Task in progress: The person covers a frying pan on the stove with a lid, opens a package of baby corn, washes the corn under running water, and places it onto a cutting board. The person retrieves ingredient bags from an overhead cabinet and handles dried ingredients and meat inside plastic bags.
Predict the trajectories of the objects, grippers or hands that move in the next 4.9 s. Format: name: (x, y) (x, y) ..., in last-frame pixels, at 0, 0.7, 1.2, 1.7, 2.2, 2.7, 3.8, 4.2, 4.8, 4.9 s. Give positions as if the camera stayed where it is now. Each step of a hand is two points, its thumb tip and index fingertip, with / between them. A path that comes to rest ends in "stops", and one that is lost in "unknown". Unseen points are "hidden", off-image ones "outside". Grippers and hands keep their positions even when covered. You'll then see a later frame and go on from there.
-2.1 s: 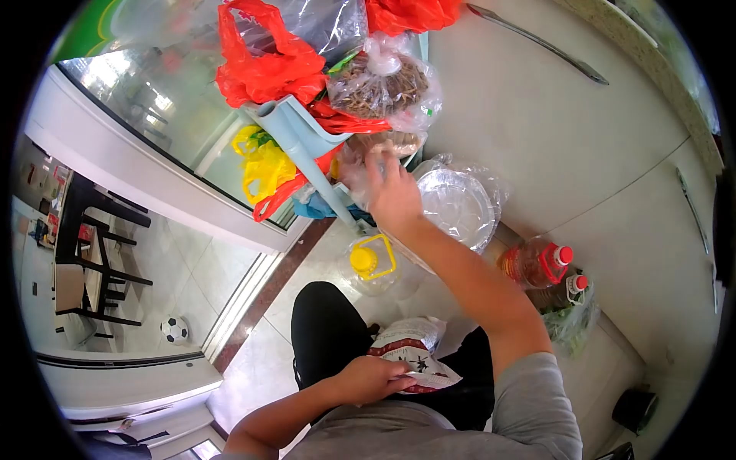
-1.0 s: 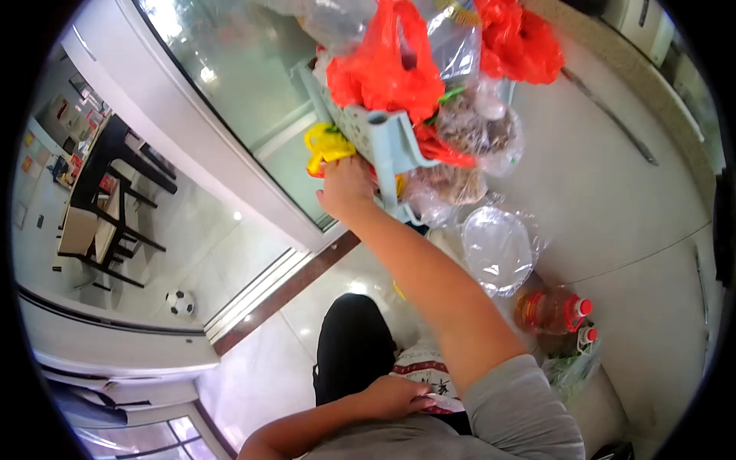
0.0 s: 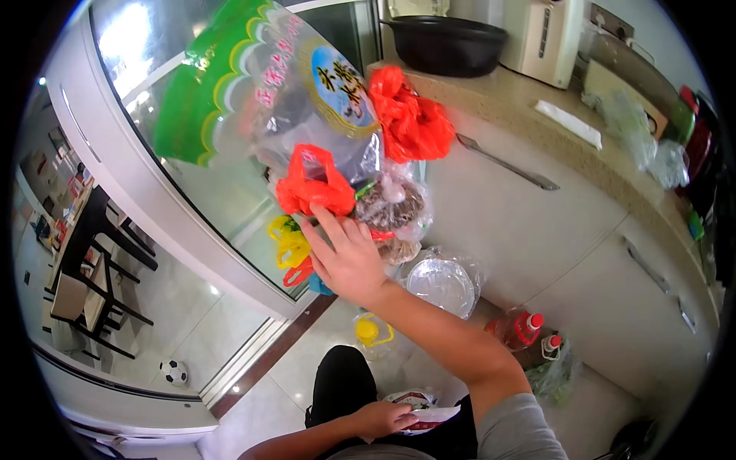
white and red printed mushroom pouch: (419, 412) (356, 454) hidden hidden hidden hidden hidden hidden hidden hidden
left hand: (416, 421)/(405, 420) outside unknown
right hand: (318, 252)/(316, 215) (343, 250)/(379, 226) unknown

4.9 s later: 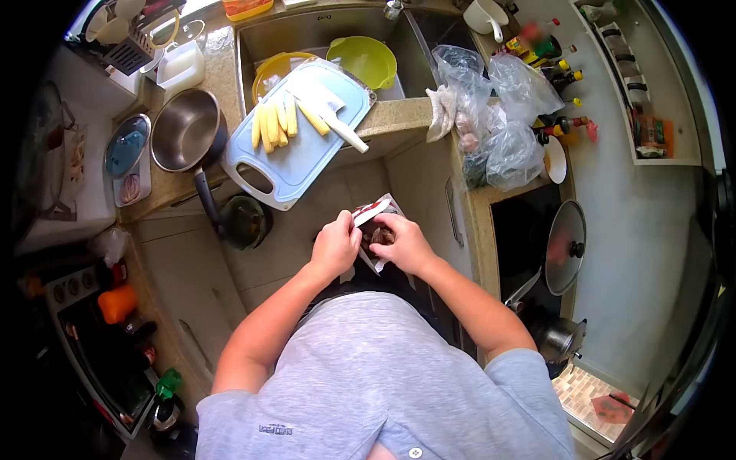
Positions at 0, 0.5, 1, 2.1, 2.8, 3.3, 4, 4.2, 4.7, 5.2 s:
white and red printed mushroom pouch: (377, 228) (378, 193) (386, 172) (393, 187) (325, 250) (304, 337) (302, 310) (306, 290) (281, 353) outside
handful of dried morel mushrooms: (381, 236) (388, 196) (400, 180) (357, 61) (357, 61) (357, 61) (357, 61) (357, 61) (357, 61) hidden
single dried morel mushroom: hidden hidden hidden hidden hidden hidden (303, 317) (381, 135) hidden hidden
left hand: (356, 228)/(349, 227) (359, 188)/(352, 190) (369, 175)/(361, 178) (383, 194)/(373, 195) (305, 267)/(304, 270) (291, 350)/(287, 350) (284, 325)/(283, 328) (285, 308)/(285, 309) (266, 364)/(263, 363) outside
right hand: (374, 247)/(376, 220) (393, 199)/(388, 174) (423, 176)/(410, 151) (417, 136)/(422, 137) (342, 228)/(333, 214) (311, 326)/(305, 324) (310, 313)/(310, 307) (378, 123)/(388, 127) (289, 318)/(257, 324) outside

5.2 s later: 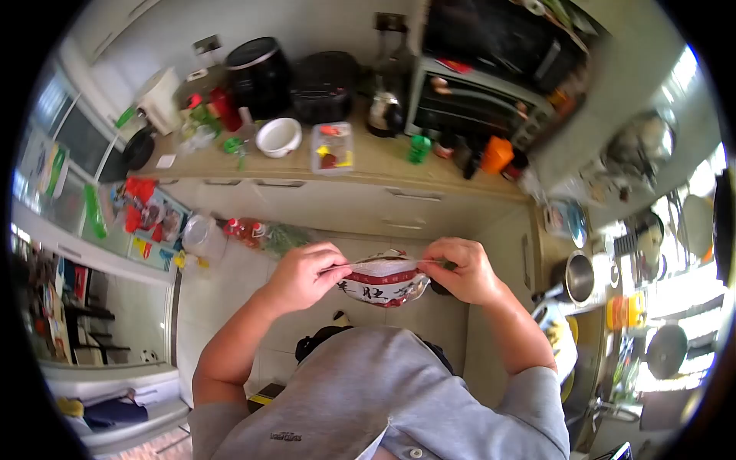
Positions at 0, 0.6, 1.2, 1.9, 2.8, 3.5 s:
white and red printed mushroom pouch: (384, 281) (172, 257) (118, 306) (134, 439) hidden hidden
left hand: (346, 274)/(342, 265) (164, 266)/(160, 262) (116, 319)/(111, 318) (138, 457)/(135, 457) unknown
right hand: (424, 265)/(428, 258) (181, 238)/(175, 233) (111, 300)/(108, 292) (122, 435)/(121, 435) unknown

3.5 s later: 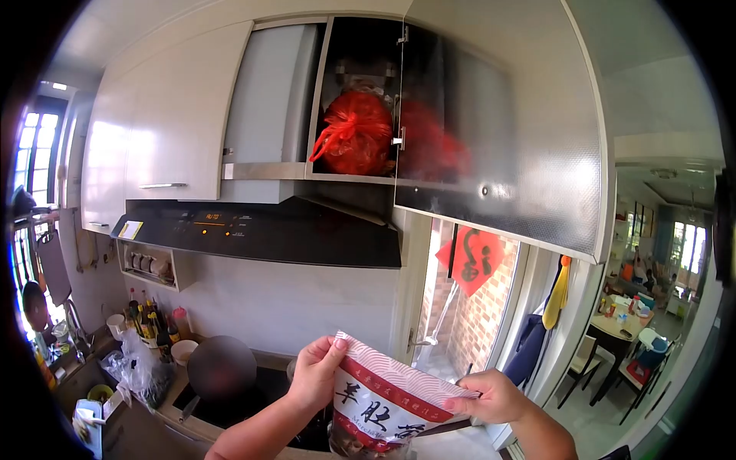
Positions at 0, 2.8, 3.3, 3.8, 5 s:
white and red printed mushroom pouch: (388, 405) hidden (331, 64) stops
knotted red plastic bag: (355, 136) (355, 136) hidden hidden (329, 142)

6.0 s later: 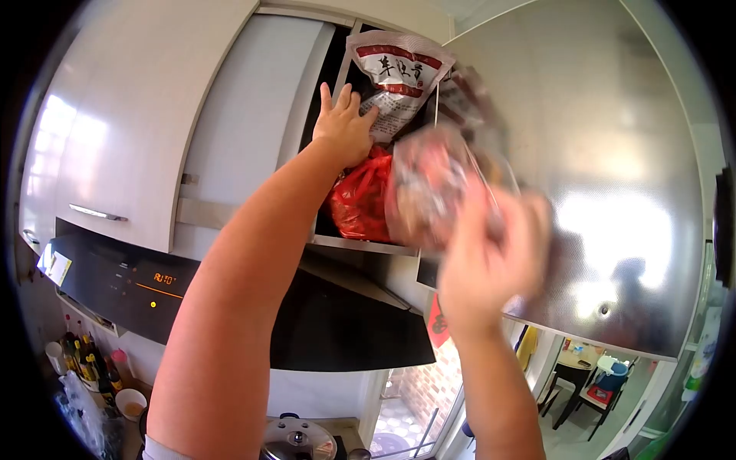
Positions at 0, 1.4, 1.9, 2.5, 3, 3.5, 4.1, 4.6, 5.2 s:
white and red printed mushroom pouch: (394, 83) (366, 107) hidden hidden hidden hidden hidden hidden hidden
clear bag of reddish dried ingredients: (437, 190) outside (292, 398) hidden hidden hidden hidden hidden hidden
cabinet door with metallic lining: (566, 184) (511, 199) (254, 184) hidden hidden hidden hidden hidden hidden
left hand: (368, 136)/(372, 105) (264, 297)/(245, 294) unknown
right hand: (471, 192)/(480, 196) (414, 407)/(433, 351) (258, 328)/(265, 264) unknown

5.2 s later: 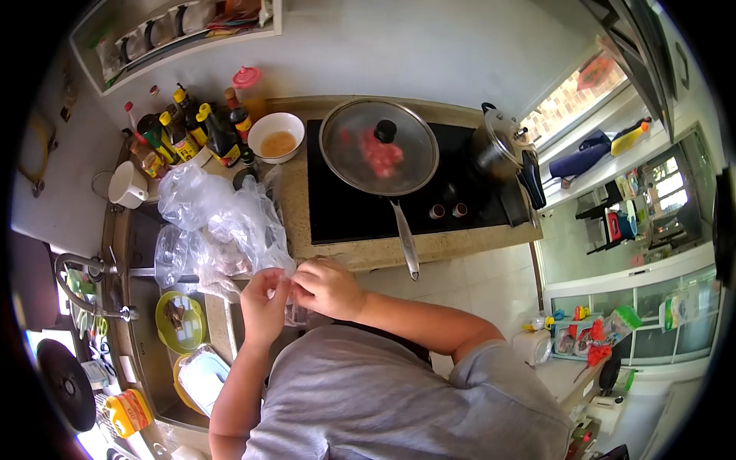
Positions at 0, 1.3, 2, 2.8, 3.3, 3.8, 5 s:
clear bag of reddish dried ingredients: (296, 304) (280, 313) (181, 337) (207, 376) (182, 346) (170, 359) (194, 359)
left hand: (285, 279)/(284, 276) (266, 295)/(260, 294) (169, 326)/(165, 313) (197, 401)/(200, 396) (202, 340)/(205, 347) (164, 364)/(164, 357) (168, 399)/(168, 385)
right hand: (298, 290)/(301, 281) (287, 297)/(289, 293) (151, 310)/(151, 303) (185, 305)/(184, 309) (178, 290)/(171, 291) (178, 348)/(164, 348) (214, 345)/(201, 339)

